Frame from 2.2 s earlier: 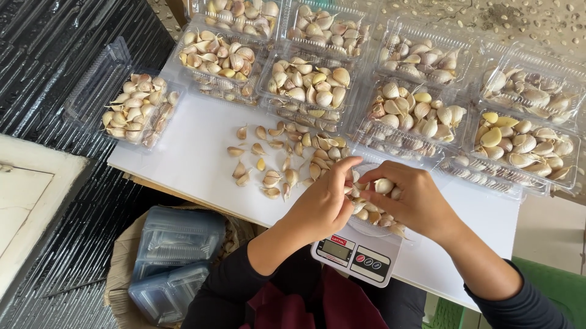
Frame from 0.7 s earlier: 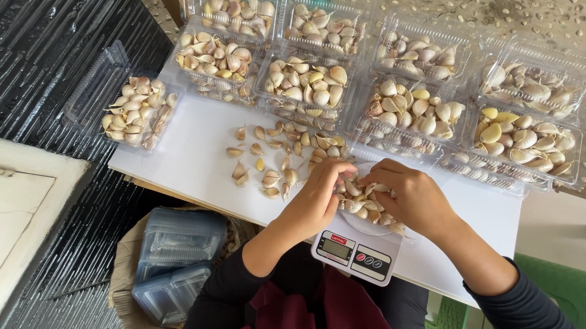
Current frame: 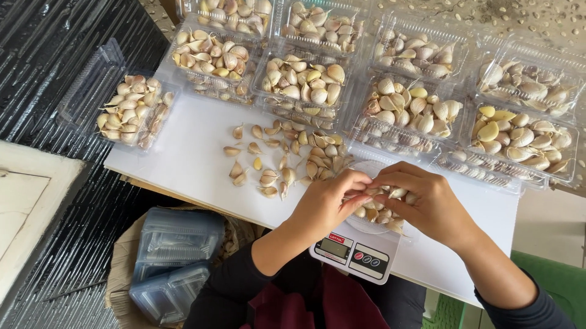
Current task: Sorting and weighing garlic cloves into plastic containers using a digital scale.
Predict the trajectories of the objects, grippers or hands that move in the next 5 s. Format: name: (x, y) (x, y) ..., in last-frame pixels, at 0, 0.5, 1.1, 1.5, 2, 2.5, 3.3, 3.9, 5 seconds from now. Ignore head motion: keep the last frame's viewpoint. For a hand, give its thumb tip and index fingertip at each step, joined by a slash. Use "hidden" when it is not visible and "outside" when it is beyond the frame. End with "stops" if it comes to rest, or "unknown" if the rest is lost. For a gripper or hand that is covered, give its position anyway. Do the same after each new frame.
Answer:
large pale garlic clove: hidden (422, 209) (418, 221) (415, 223) (430, 202) (394, 208) hidden hidden hidden
left hand: (367, 197)/(370, 179) (376, 208)/(380, 198) (389, 228)/(395, 224) (394, 227)/(396, 222) (397, 225)/(392, 218) (394, 222)/(397, 196) (355, 202)/(376, 200) (375, 213)/(380, 209) (389, 209)/(390, 209)
right hand: (378, 199)/(371, 189) (407, 215)/(407, 209) (411, 227)/(406, 226) (425, 222)/(403, 225) (422, 212)/(420, 199) (389, 224)/(398, 196) (414, 209)/(390, 202) (404, 214)/(407, 209) (415, 211)/(408, 191)

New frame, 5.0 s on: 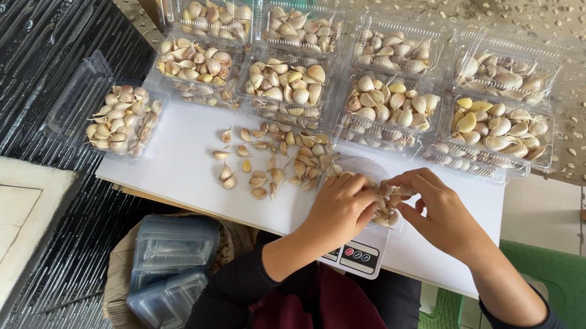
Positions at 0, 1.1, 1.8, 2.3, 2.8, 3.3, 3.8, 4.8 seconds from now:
plump garlic clove: hidden hidden hidden (365, 196) (371, 189) (351, 190) hidden hidden
left hand: (374, 203)/(375, 203) (332, 202)/(352, 202) (371, 199)/(375, 195) (373, 204)/(376, 179) (340, 183)/(339, 167) (330, 196)/(332, 185) (328, 201)/(329, 191) (248, 181)/(228, 145)
right hand: (399, 204)/(391, 185) (393, 193)/(383, 185) (391, 192)/(386, 185) (380, 204)/(375, 188) (375, 200)/(371, 181) (361, 197)/(355, 187) (352, 195)/(347, 190) (270, 151)/(236, 141)

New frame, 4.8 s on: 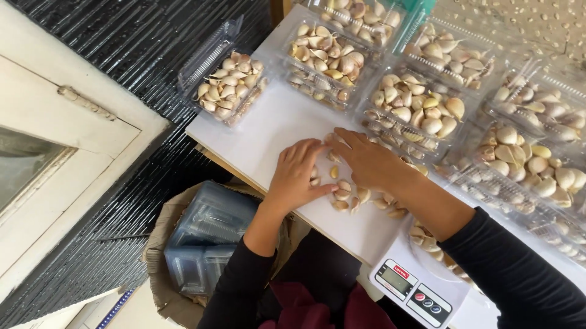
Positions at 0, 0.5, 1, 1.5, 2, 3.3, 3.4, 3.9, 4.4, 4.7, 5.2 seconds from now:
handful of garlic cloves: hidden hidden hidden (304, 162) (328, 177) (309, 181) (309, 181) (330, 188) (335, 189) (328, 186) (308, 185)
left hand: (335, 189)/(328, 147) (325, 173)/(319, 162) (318, 165)/(314, 168) (298, 141)/(310, 144) (321, 153)/(337, 158) (296, 159)/(312, 164) (296, 159)/(311, 163) (317, 164)/(334, 169) (323, 166)/(336, 170) (315, 165)/(330, 166) (294, 167)/(307, 166)
right hand: (368, 167)/(334, 145) (342, 164)/(335, 154) (349, 159)/(344, 154) (345, 166)/(340, 161) (346, 184)/(326, 181) (363, 194)/(356, 185) (364, 193)/(356, 185) (347, 193)/(334, 180) (360, 181)/(338, 175) (356, 181)/(339, 171) (364, 180)/(367, 176)

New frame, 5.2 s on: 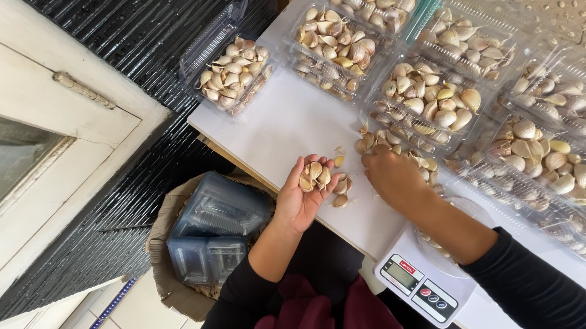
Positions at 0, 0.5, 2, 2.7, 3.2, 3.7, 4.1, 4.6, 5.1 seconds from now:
handful of garlic cloves: (315, 176) (307, 175) (310, 177) (329, 182) (319, 180) (334, 186) (375, 199) (391, 206) (388, 205)
small garlic clove: (341, 200) (341, 200) (360, 169) (331, 174) hidden hidden hidden hidden hidden
left hand: (301, 158)/(314, 157) (292, 157)/(306, 155) (296, 159)/(309, 158) (315, 162)/(329, 161) (302, 162)/(317, 161) (318, 166)/(334, 166) (362, 177)/(376, 182) (381, 183)/(397, 185) (379, 182)/(393, 185)
right hand: (372, 173)/(375, 168) (345, 178)/(342, 178) (350, 176)/(347, 168) (343, 177)/(335, 172) (359, 181)/(370, 176) (370, 179)/(377, 179) (445, 219)/(455, 227) (449, 220)/(450, 214) (449, 223)/(447, 208)

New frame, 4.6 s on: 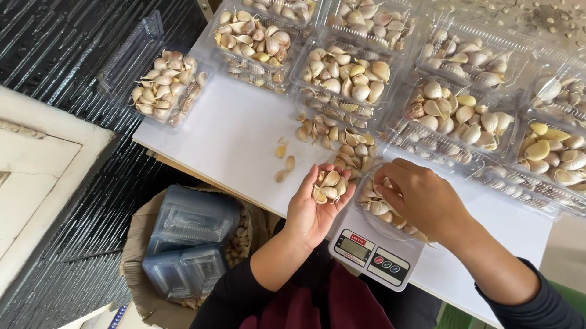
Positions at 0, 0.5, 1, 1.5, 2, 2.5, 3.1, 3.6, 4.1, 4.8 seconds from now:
handful of garlic cloves: (329, 186) (326, 186) (326, 188) (329, 190) (328, 190) (336, 188) (338, 186) (341, 188) (340, 188) (364, 191)
slender garlic clove: hidden hidden hidden hidden hidden (344, 190) (400, 196) (394, 211) hidden hidden
left hand: (315, 166)/(331, 166) (313, 165)/(328, 166) (312, 167)/(327, 168) (315, 170)/(330, 171) (315, 169)/(330, 170) (325, 167)/(342, 168) (322, 167)/(337, 169) (327, 168)/(339, 171) (325, 167)/(338, 171) (348, 169)/(365, 175)
right hand: (381, 189)/(382, 184) (382, 192)/(378, 179) (370, 205)/(371, 194) (367, 205)/(365, 203) (371, 210)/(365, 207) (345, 205)/(344, 185) (404, 208)/(407, 195) (403, 225)/(395, 218) (397, 219)/(397, 219) (412, 220)/(407, 206)

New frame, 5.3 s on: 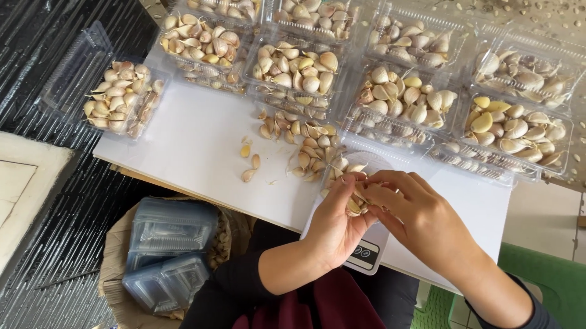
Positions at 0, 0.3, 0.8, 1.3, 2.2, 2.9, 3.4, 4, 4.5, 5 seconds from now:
handful of garlic cloves: (355, 199) (362, 198) (348, 188) (341, 187) (345, 195) (325, 190) (305, 183) (300, 183) (271, 167) hidden
slender garlic clove: (361, 190) (367, 190) (399, 210) hidden hidden hidden hidden hidden hidden hidden
small garlic clove: hidden hidden hidden hidden (363, 190) (395, 190) (384, 196) hidden hidden hidden
left hand: (351, 178)/(365, 179) (356, 174)/(375, 178) (332, 166)/(345, 171) (326, 164)/(340, 167) (332, 171)/(345, 176) (315, 166)/(329, 172) (293, 160)/(307, 162) (287, 161)/(302, 160) (260, 152)/(268, 152) (286, 162)/(292, 154)
right hand: (372, 207)/(364, 193) (385, 206)/(378, 194) (395, 217)/(395, 208) (384, 212)/(384, 208) (363, 208)/(357, 184) (400, 200)/(409, 182) (379, 200)/(386, 193) (377, 202)/(377, 200) (383, 202)/(379, 199) (437, 199)/(443, 188)

